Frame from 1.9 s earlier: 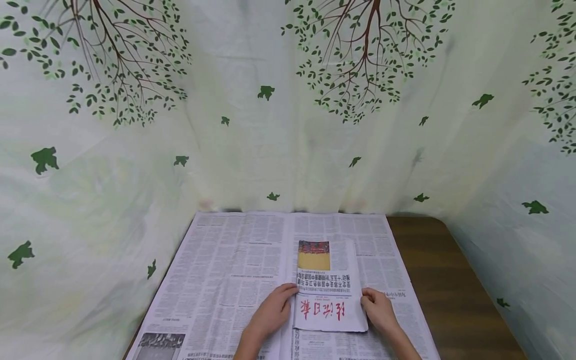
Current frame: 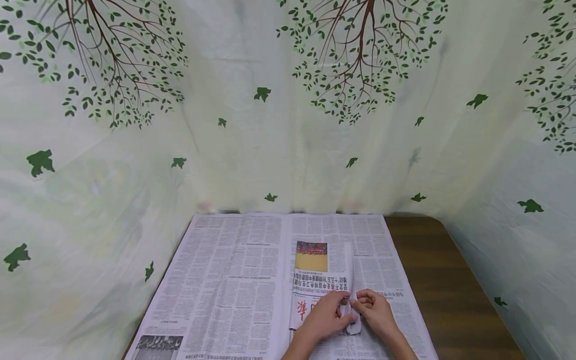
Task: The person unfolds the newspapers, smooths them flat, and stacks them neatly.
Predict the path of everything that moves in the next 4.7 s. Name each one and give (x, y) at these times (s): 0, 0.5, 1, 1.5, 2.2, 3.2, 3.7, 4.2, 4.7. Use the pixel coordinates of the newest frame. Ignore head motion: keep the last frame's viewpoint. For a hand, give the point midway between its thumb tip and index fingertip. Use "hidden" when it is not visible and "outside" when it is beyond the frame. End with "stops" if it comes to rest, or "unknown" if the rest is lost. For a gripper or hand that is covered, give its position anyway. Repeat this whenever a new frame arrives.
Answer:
newspaper with red masthead: (324, 286) (324, 285) (325, 285) (325, 284) (328, 283) (336, 285) (332, 285) (329, 286) (320, 286)
left hand: (345, 304) (345, 305) (344, 300) (341, 301) (332, 299) (306, 292) (291, 291) (280, 293) (262, 293)
right hand: (344, 299) (345, 298) (344, 295) (343, 299) (344, 298) (354, 296) (359, 298) (366, 299) (367, 299)

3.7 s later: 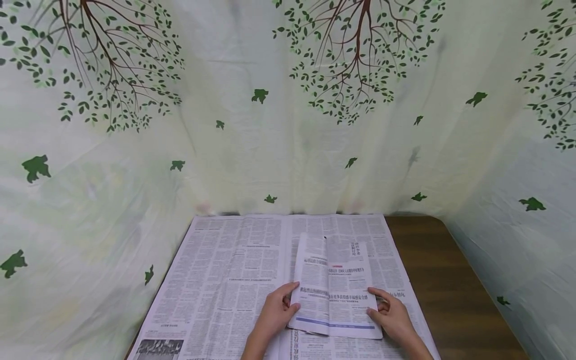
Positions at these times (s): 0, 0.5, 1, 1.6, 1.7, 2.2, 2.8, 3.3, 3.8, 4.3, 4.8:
newspaper with red masthead: (332, 286) (329, 288) (320, 287) (316, 288) (316, 288) (316, 288) (317, 290) (320, 290) (320, 290) (315, 294) (312, 297)
left hand: (291, 293) (280, 295) (262, 295) (248, 297) (248, 298) (247, 301) (244, 296) (250, 299) (249, 301) (245, 295) (244, 300)
right hand: (359, 299) (366, 301) (368, 301) (367, 300) (367, 301) (368, 301) (368, 300) (372, 300) (374, 299) (375, 295) (370, 300)

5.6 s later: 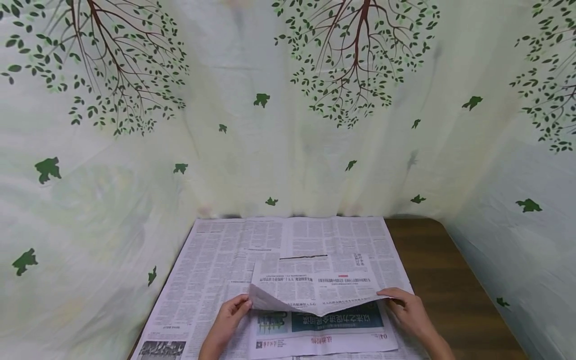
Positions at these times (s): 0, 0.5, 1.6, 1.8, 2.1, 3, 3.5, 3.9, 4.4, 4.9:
newspaper with red masthead: (317, 298) (317, 301) (321, 304) (321, 305) (322, 299) (323, 290) (323, 287) stops
left hand: (247, 298) (249, 293) (249, 283) (250, 283) (247, 277) (253, 273) (254, 269) (253, 266) stops
right hand: (372, 297) (374, 296) (377, 291) (375, 289) (376, 287) (376, 279) (371, 282) (370, 277) stops

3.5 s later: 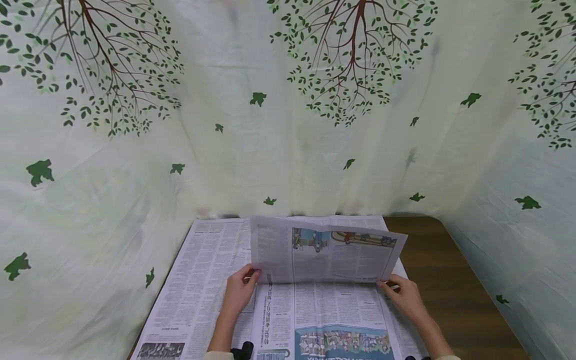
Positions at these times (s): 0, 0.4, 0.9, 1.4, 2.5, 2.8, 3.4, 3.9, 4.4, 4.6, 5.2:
left hand: (253, 269) (252, 266) (251, 264) (251, 263) (255, 272) (257, 273) (259, 276) (260, 276) (260, 277) (259, 276) (272, 283)
right hand: (370, 281) (369, 276) (369, 276) (369, 276) (370, 274) (370, 273) (370, 273) (374, 288) (376, 310) (376, 311) (376, 300)

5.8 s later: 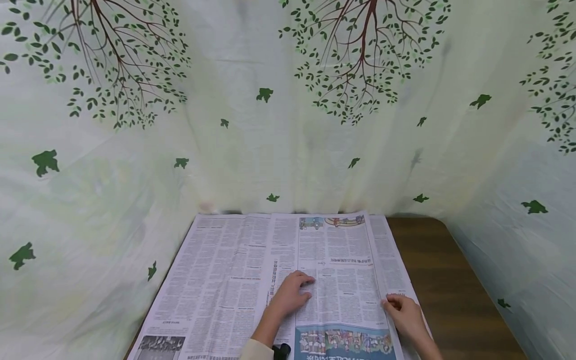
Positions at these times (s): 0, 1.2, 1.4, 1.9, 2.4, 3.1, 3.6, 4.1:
left hand: (305, 287) (355, 292) (360, 291) (361, 290) (354, 295) (349, 283) (354, 290) (340, 288)
right hand: (375, 300) (369, 300) (368, 300) (366, 301) (370, 296) (368, 290) stops

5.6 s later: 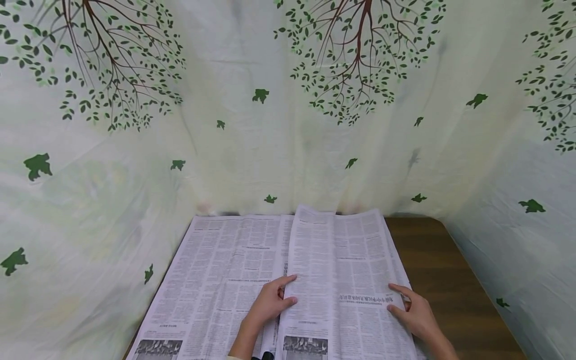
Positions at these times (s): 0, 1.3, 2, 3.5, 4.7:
newspaper with red masthead: (331, 284) (321, 284) (308, 284) (292, 285) hidden
left hand: (289, 287) (257, 288) (237, 290) (179, 300) unknown
right hand: (380, 296) (382, 298) (385, 298) (396, 299) unknown

